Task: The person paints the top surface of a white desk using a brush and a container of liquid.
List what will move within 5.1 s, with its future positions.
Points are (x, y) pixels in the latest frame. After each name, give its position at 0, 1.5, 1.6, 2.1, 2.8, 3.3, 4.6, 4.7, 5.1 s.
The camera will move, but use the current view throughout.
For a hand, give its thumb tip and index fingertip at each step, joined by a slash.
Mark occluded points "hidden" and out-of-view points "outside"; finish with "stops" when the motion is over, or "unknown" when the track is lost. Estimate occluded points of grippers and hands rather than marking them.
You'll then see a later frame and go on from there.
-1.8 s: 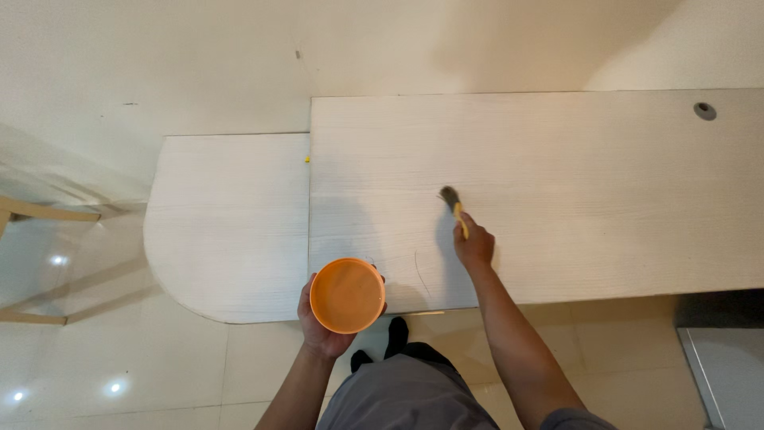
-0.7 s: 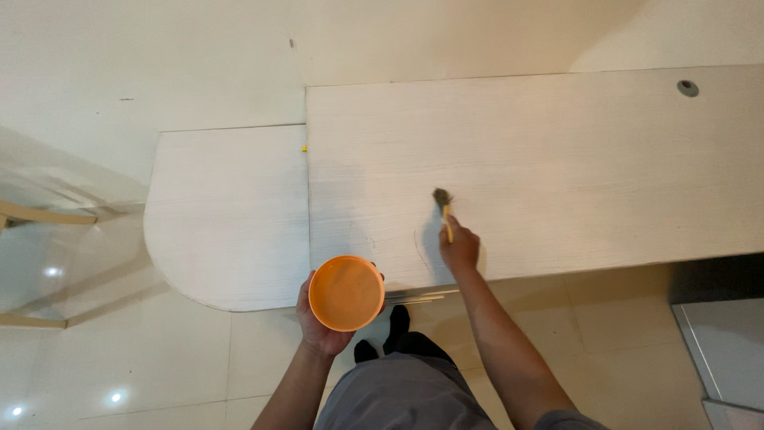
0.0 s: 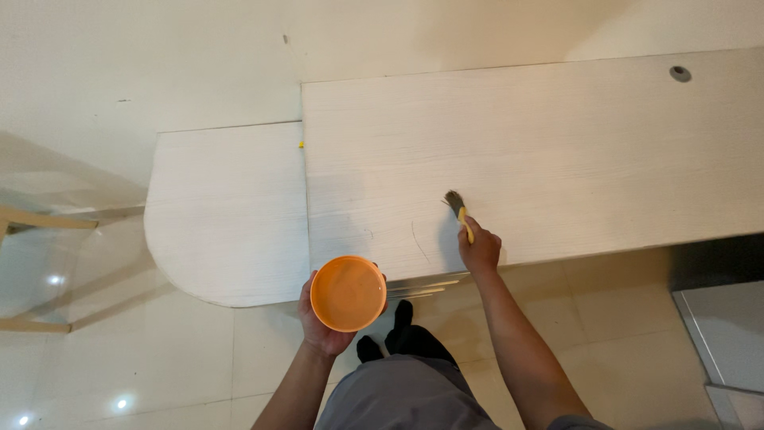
orange plastic bowl: (349, 294) (362, 316) (362, 320) (364, 333) (359, 341) (357, 329) (380, 306) (380, 300) (374, 278)
paintbrush with wooden handle: (462, 215) (423, 239) (440, 238) (411, 247) (457, 256) (449, 262) (465, 279) (460, 288) (486, 327)
left hand: (313, 272)/(358, 262) (326, 297)/(367, 284) (326, 300)/(367, 287) (327, 313)/(375, 298) (320, 322)/(365, 307) (316, 314)/(358, 297) (339, 286)/(379, 270) (338, 281)/(379, 265) (331, 262)/(376, 246)
right hand: (462, 228)/(465, 218) (425, 258)/(426, 243) (441, 253)/(443, 240) (413, 267)/(416, 253) (453, 275)/(458, 259) (470, 290)/(467, 266) (497, 267)/(482, 266) (498, 295)/(483, 279) (530, 367)/(500, 338)

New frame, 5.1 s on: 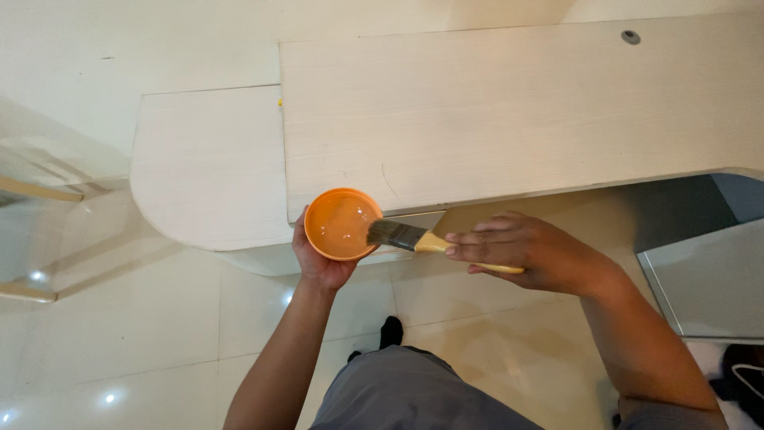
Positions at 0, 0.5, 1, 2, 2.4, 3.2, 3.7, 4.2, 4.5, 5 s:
orange plastic bowl: (344, 225) (350, 223) (346, 223) (289, 277) (287, 279) (299, 261) (300, 260) (299, 255) (299, 245) (296, 234)
paintbrush with wooden handle: (437, 245) (426, 193) (441, 193) (399, 224) (421, 224) (411, 227) (390, 228) (444, 219) (404, 226) (440, 214)
left hand: (303, 209)/(345, 195) (310, 205)/(349, 191) (306, 206)/(342, 192) (250, 263)/(292, 245) (247, 267)/(292, 248) (263, 245)/(307, 227) (262, 245)/(308, 226) (261, 239)/(305, 221) (262, 229)/(307, 213) (261, 216)/(306, 202)
right hand: (476, 277)/(448, 252) (464, 172)/(446, 179) (480, 170)/(463, 177) (396, 240)/(400, 230) (424, 236)/(427, 228) (413, 244)/(414, 233) (389, 248)/(392, 231) (442, 234)/(445, 223) (405, 242)/(407, 230) (437, 232)/(440, 221)

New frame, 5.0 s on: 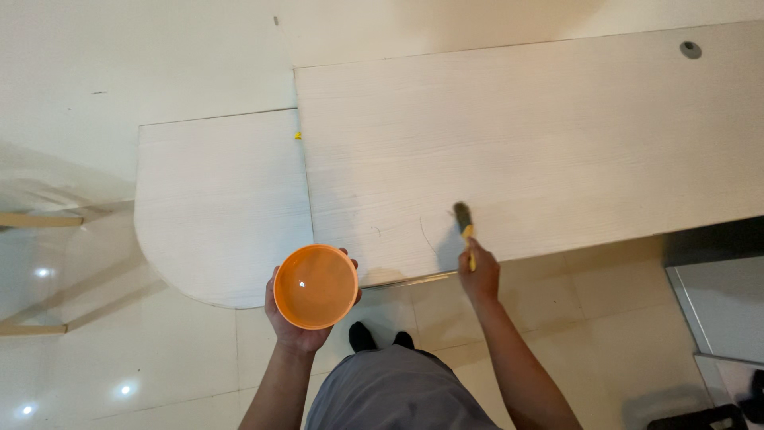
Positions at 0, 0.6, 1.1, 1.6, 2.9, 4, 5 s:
orange plastic bowl: (315, 287) (312, 276) (312, 263) (324, 248) (325, 240) (350, 219) (345, 214)
paintbrush with wooden handle: (468, 233) (422, 232) (427, 230) (456, 222) (432, 206) (403, 199) (418, 183)
left hand: (275, 266)/(326, 248) (273, 254)/(323, 238) (272, 243)/(323, 226) (285, 230)/(332, 211) (284, 223)/(329, 202) (313, 198)/(356, 184) (310, 194)/(350, 178)
right hand: (464, 252)/(467, 240) (423, 252)/(425, 237) (423, 253)/(428, 235) (455, 241)/(460, 227) (427, 223)/(432, 211) (404, 217)/(405, 204) (419, 202)/(420, 187)

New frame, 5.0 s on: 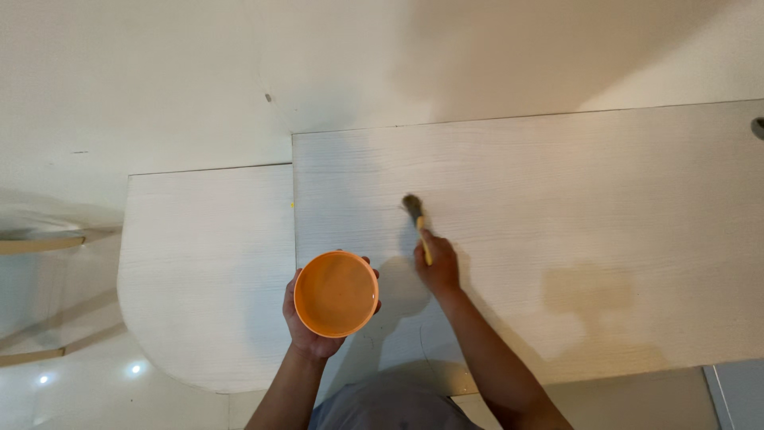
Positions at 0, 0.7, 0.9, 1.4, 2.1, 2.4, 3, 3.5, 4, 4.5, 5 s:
orange plastic bowl: (335, 294) (338, 288) (338, 284) (344, 279) (342, 284) stops
paintbrush with wooden handle: (420, 226) (411, 219) (422, 213) (446, 202) (466, 198) (425, 198) (456, 188) (422, 187) (431, 178) (469, 174) (407, 183)
left hand: (298, 270)/(342, 253) (299, 264)/(345, 248) (301, 260)/(345, 243) (305, 256)/(351, 239) (304, 258)/(349, 243) (304, 261)/(347, 245) (304, 260)/(347, 245) (305, 259)/(348, 244) (308, 261)/(352, 246) (304, 260)/(350, 244) (300, 261)/(345, 243)
right hand: (420, 248)/(422, 230) (410, 238)/(413, 223) (422, 232)/(425, 216) (442, 219)/(447, 205) (461, 213)/(467, 200) (421, 216)/(425, 202) (450, 205)/(456, 192) (422, 206)/(426, 191) (426, 196)/(432, 182) (468, 189)/(472, 178) (407, 202)/(410, 187)

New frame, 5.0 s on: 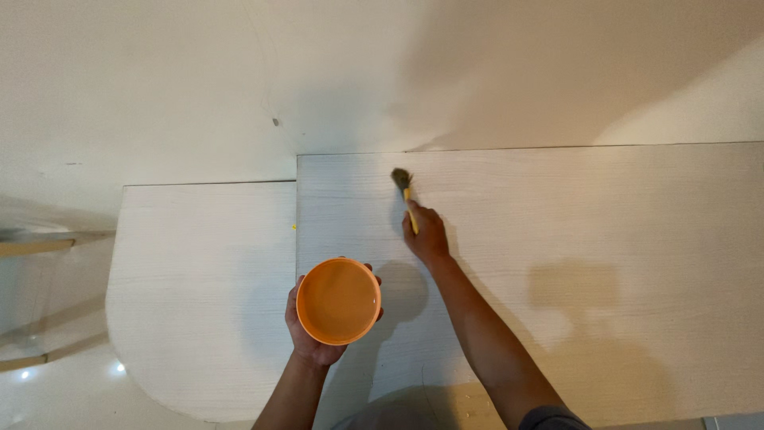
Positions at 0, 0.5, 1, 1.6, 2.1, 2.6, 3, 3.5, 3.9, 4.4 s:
orange plastic bowl: (338, 301) (335, 303) (332, 308) (326, 322) (324, 332) (325, 336) (326, 335) (349, 323) (382, 319) (368, 330)
paintbrush with wooden handle: (407, 197) (461, 200) (407, 213) (426, 207) (452, 210) (402, 215) (452, 206) (433, 215) (414, 224) (449, 208)
left hand: (300, 276)/(346, 260) (297, 281)/(343, 263) (293, 285)/(341, 269) (284, 298)/(334, 281) (284, 307)/(338, 292) (286, 311)/(338, 296) (286, 312)/(338, 296) (312, 298)/(361, 284) (347, 288)/(393, 282) (332, 300)/(381, 293)
right hand: (406, 216)/(409, 201) (457, 215)/(462, 204) (410, 234)/(412, 216) (423, 224)/(428, 208) (449, 225)/(454, 211) (402, 234)/(406, 218) (452, 223)/(456, 210) (430, 229)/(436, 217) (417, 239)/(419, 225) (444, 221)/(451, 211)

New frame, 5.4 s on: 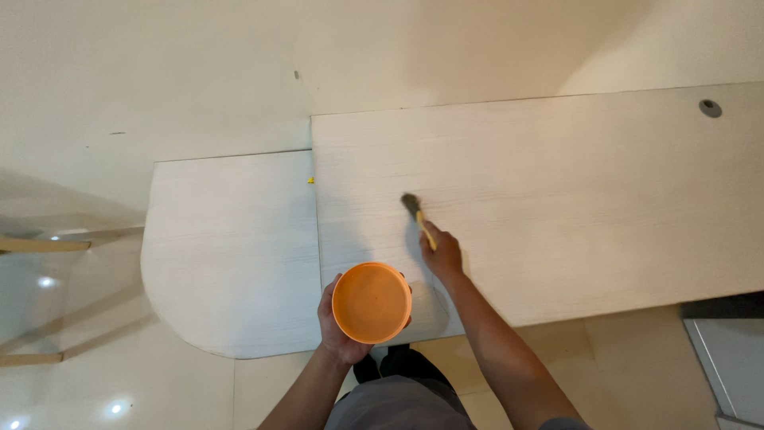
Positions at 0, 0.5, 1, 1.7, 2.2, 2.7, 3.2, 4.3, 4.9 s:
orange plastic bowl: (371, 303) (363, 303) (358, 305) (362, 315) (367, 325) (368, 339) (367, 349) (372, 366) (369, 386)
paintbrush with wooden handle: (420, 219) (478, 222) (418, 228) (421, 236) (456, 239) (402, 250) (458, 253) (430, 267) (467, 272)
left hand: (337, 276)/(385, 268) (328, 278)/(375, 270) (323, 281)/(368, 272) (327, 289)/(375, 281) (333, 301)/(377, 292) (332, 317)/(374, 305) (331, 325)/(374, 314) (335, 343)/(373, 333) (331, 362)/(372, 353)
right hand: (423, 233)/(425, 220) (473, 233)/(479, 223) (419, 242)/(422, 230) (420, 253)/(425, 239) (454, 255)/(459, 242) (406, 269)/(406, 253) (454, 267)/(459, 254) (428, 285)/(433, 269) (464, 288)/(469, 274)

